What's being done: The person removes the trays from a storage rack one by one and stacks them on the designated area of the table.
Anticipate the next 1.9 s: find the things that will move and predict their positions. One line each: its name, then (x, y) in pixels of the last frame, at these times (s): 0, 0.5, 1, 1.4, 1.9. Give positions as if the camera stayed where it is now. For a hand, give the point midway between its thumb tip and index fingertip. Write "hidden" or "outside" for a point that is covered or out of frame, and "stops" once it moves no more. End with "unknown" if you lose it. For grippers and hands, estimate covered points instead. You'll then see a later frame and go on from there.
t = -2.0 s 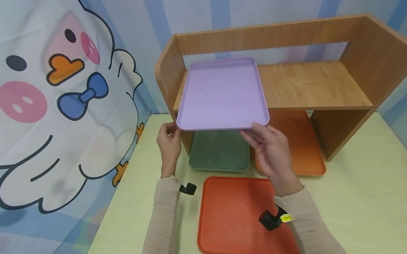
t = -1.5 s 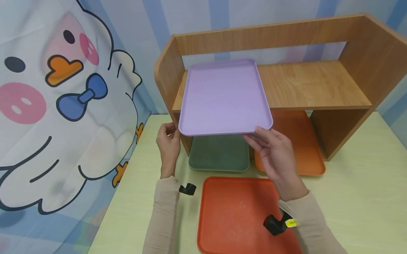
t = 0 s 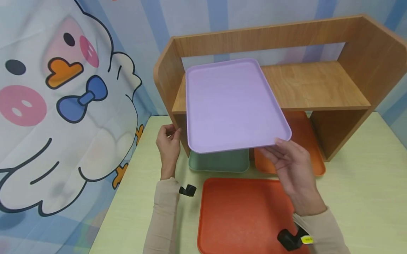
purple tray: (232, 107) (233, 111) (238, 116) (242, 120) (247, 124)
right hand: (267, 137) (273, 138) (286, 142) (297, 145) (306, 147)

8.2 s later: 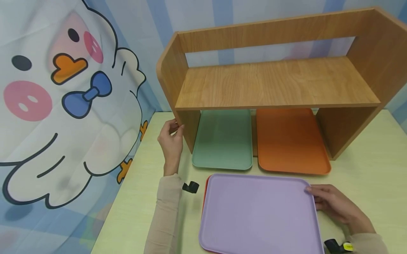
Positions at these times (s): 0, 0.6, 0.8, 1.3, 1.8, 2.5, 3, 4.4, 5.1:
right hand: (297, 186) (296, 188) (296, 187) (295, 187) (296, 186) (293, 182) (298, 173) (301, 167) (301, 167)

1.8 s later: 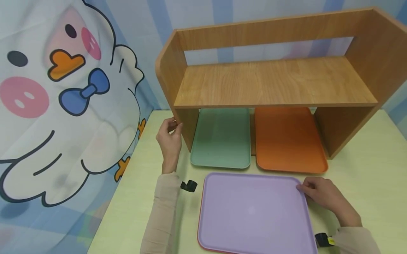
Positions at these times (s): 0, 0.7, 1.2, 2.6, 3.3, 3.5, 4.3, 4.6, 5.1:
right hand: (293, 185) (291, 181) (295, 172) (298, 166) (298, 166) (298, 166) (301, 166) (302, 166) (305, 166)

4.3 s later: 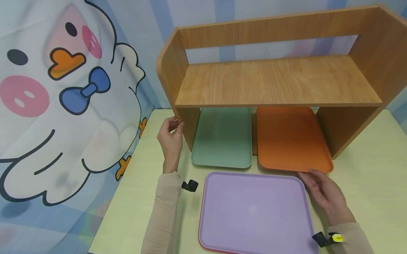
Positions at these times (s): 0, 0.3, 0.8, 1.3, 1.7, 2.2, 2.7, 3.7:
orange tray: (292, 138) (293, 138) (295, 138) (294, 137) (294, 138) (291, 139) (285, 141) (274, 147)

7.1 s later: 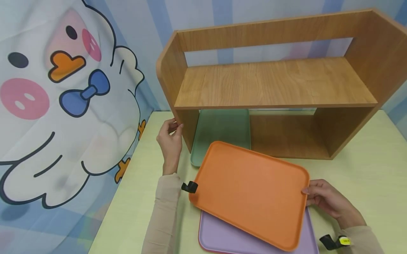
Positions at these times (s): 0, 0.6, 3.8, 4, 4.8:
orange tray: (251, 193) (252, 200) hidden (258, 212) (258, 213)

